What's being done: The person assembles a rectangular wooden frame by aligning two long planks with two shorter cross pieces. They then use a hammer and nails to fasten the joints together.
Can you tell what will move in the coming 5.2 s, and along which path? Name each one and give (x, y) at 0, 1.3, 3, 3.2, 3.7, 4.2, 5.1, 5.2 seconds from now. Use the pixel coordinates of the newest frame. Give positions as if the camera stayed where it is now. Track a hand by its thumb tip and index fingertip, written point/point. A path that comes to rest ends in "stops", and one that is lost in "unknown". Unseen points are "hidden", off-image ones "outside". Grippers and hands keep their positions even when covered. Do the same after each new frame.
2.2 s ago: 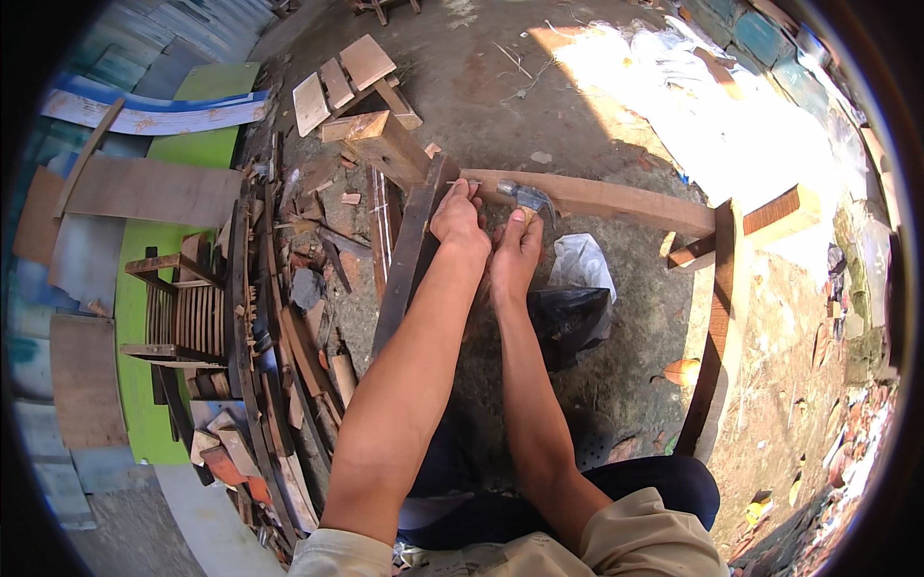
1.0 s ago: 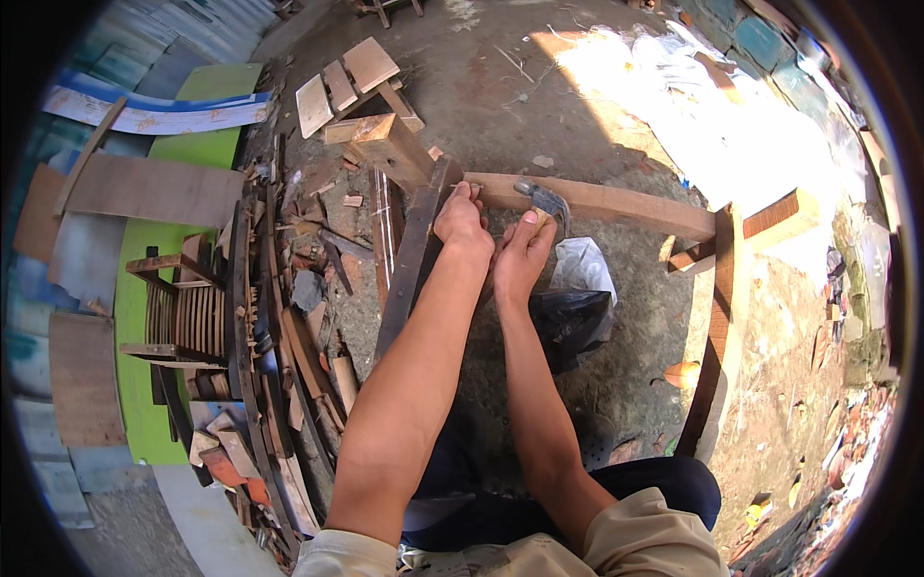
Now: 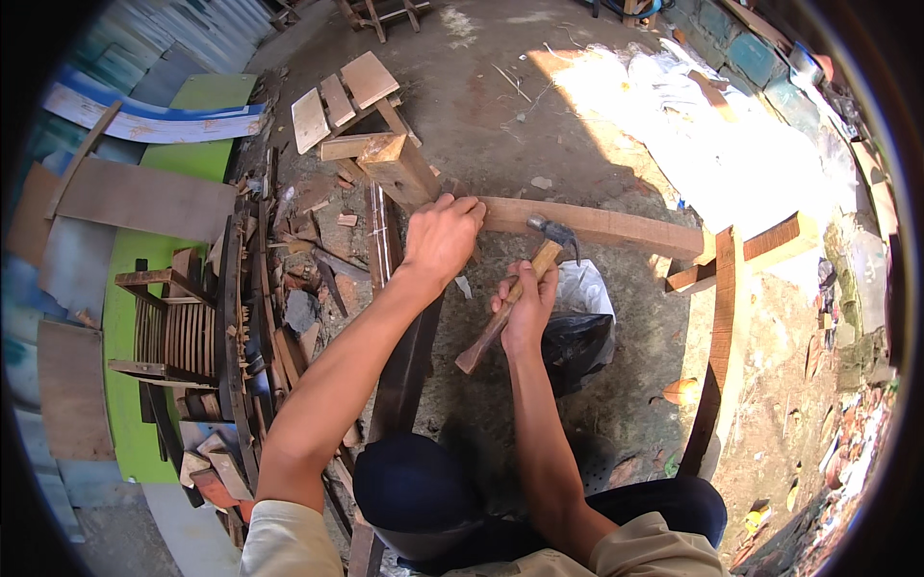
claw hammer with wooden handle: (536, 268) (542, 263) (531, 266) (538, 267) (511, 257) (541, 256) (523, 259) (519, 255)
long dark wooden plank: (409, 346) (408, 333) (414, 323) stops
left hand: (473, 221)/(478, 204) (468, 218)/(468, 215) (420, 101)/(413, 147) (417, 104)/(412, 146) (415, 102)/(410, 142) (416, 102)/(409, 141) (418, 113)/(407, 127) (410, 111)/(400, 124)
right hand: (531, 257)/(530, 253) (523, 251)/(511, 243) (526, 255)/(506, 250) (543, 259)/(519, 253) (524, 252)/(499, 256) (548, 253)/(539, 248) (533, 276)/(502, 290) (529, 274)/(499, 291)

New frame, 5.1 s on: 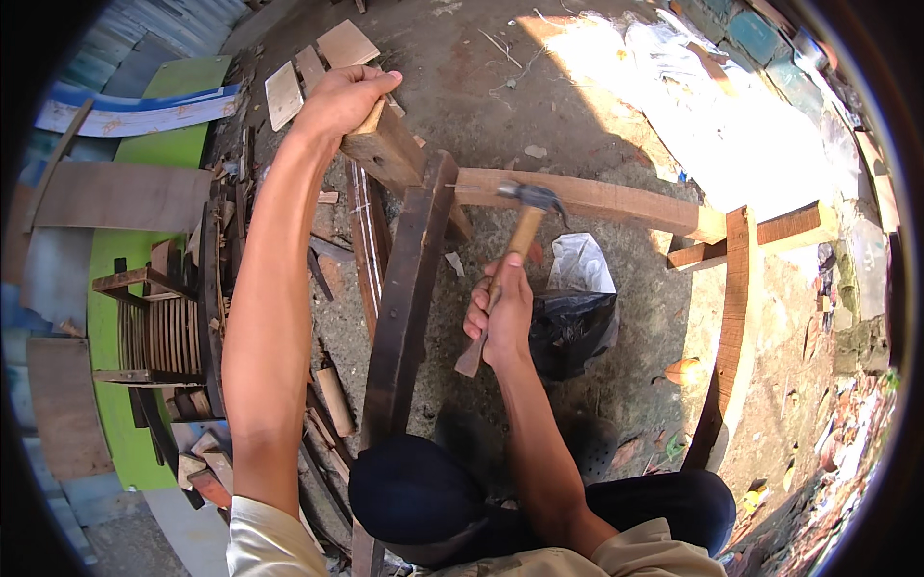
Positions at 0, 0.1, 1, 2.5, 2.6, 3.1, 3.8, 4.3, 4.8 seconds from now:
claw hammer with wooden handle: (521, 237) (517, 231) (562, 255) (574, 253) (555, 250) (526, 244) (528, 251) (499, 220) (484, 203)
left hand: (400, 78)/(387, 94) (391, 76)/(380, 91) (387, 78)/(374, 93) (404, 81)/(381, 102) (400, 82)/(379, 101) (404, 74)/(379, 102) (381, 59)/(365, 87) (437, 214)/(392, 199) (436, 213)/(396, 197)
right hand: (533, 255)/(499, 271) (528, 253)/(495, 272) (553, 262)/(509, 260) (561, 262)/(520, 275) (550, 258)/(511, 275) (516, 262)/(479, 283) (527, 265)/(490, 285) (430, 247)/(464, 242) (422, 243)/(448, 230)

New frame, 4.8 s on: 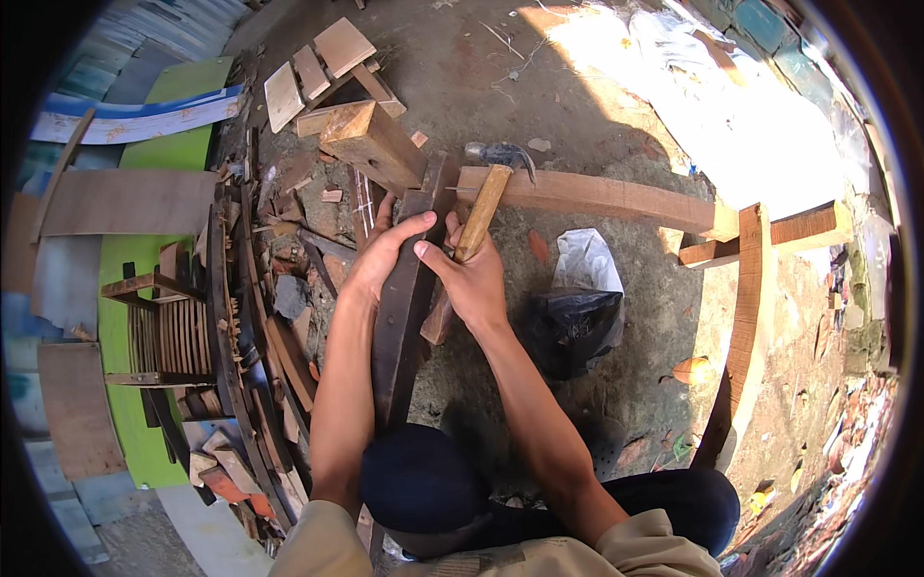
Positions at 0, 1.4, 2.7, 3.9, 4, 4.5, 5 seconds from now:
claw hammer with wooden handle: (484, 205) (500, 205) (533, 251) (528, 251) (561, 273) (564, 269) (503, 235)
left hand: (432, 217)/(395, 199) (454, 207)/(390, 175) (433, 248)/(390, 200) stops
right hand: (420, 247)/(448, 232) (454, 233)/(472, 233) (516, 260)/(484, 287) (534, 264)/(494, 288) (541, 269)/(499, 288) (538, 265)/(497, 283) (517, 254)/(480, 284)

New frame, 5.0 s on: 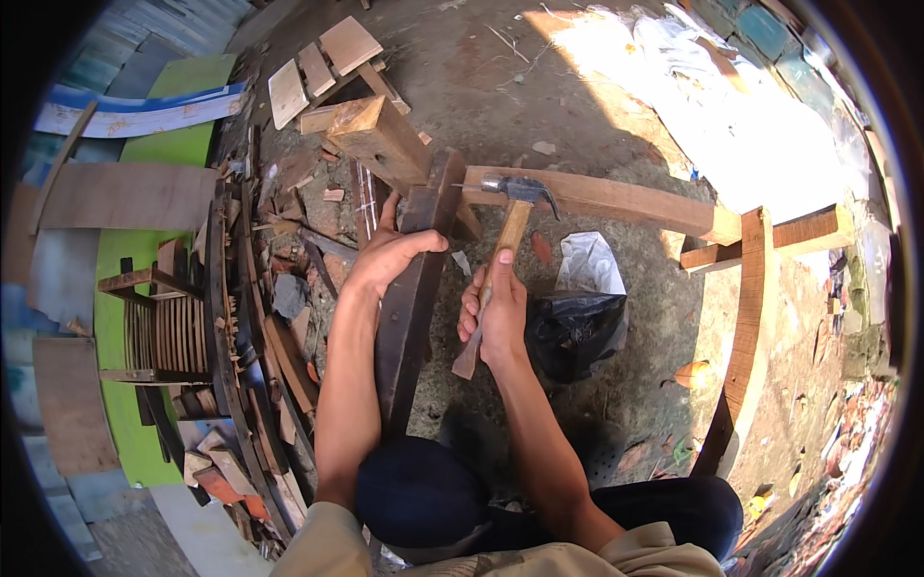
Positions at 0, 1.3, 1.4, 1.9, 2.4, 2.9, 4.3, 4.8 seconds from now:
claw hammer with wooden handle: (511, 232) (558, 253) (552, 243) (527, 232) (523, 239) (509, 241) (533, 245) (522, 239)
right hand: (526, 251)/(487, 282) (556, 258)/(512, 261) (557, 254)/(517, 245) (535, 251)/(496, 279) (552, 260)/(502, 283) (529, 258)/(486, 287) (536, 255)/(486, 283) (529, 260)/(480, 286)

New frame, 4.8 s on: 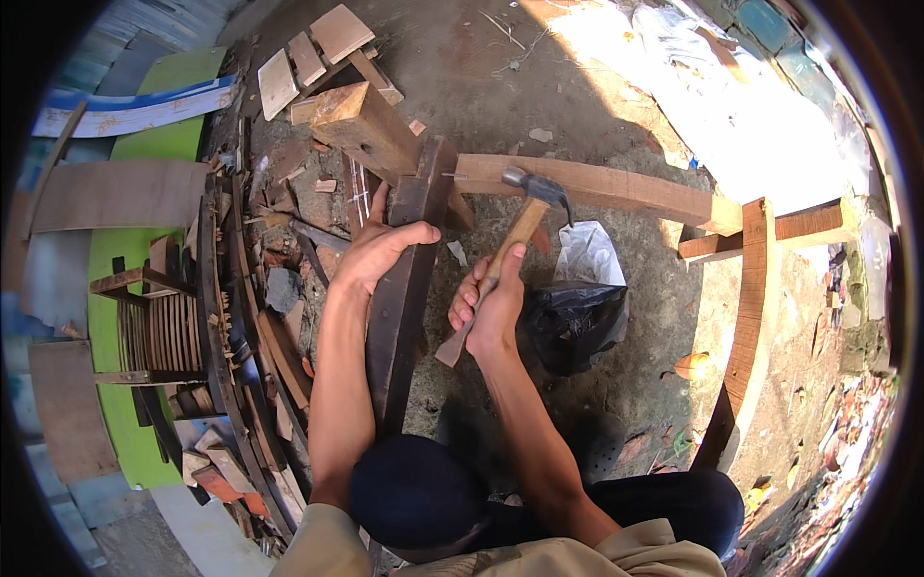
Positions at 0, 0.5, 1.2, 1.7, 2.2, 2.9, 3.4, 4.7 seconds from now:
claw hammer with wooden handle: (521, 231) (514, 228) (509, 227) (535, 238) (547, 238) (542, 228) (527, 216) (502, 226)
left hand: (438, 231)/(394, 188) (431, 194)/(392, 193) (423, 189)/(393, 192) (424, 186)/(392, 191) (420, 183)/(386, 188) (418, 186)/(388, 190) (420, 184)/(385, 189) (426, 192)/(391, 197)
right hand: (528, 253)/(477, 279) (531, 254)/(482, 281) (530, 246)/(479, 278) (531, 251)/(482, 283) (545, 251)/(488, 275) (555, 249)/(495, 271) (540, 240)/(487, 269) (517, 237)/(482, 286)

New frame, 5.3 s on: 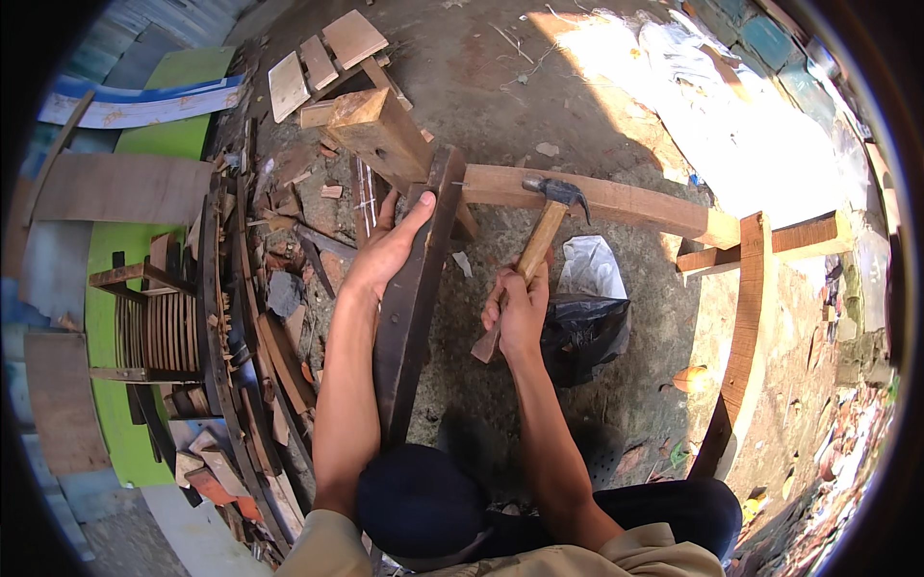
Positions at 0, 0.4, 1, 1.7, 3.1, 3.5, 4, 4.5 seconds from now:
claw hammer with wooden handle: (543, 235) (539, 245) (502, 243) (530, 255) (504, 234) (516, 252) (493, 247) (593, 255)
left hand: (432, 196)/(400, 200) (430, 210)/(398, 204) (427, 207)/(395, 199) (424, 212)/(391, 201) (425, 207)/(396, 199) (422, 209)/(393, 198) (427, 208)/(399, 202) (420, 212)/(390, 201)
right hand: (536, 260)/(516, 257) (520, 277)/(499, 278) (487, 268)/(473, 290) (506, 281)/(484, 300) (511, 267)/(483, 287) (503, 277)/(480, 301) (515, 277)/(493, 295) (565, 273)/(524, 281)

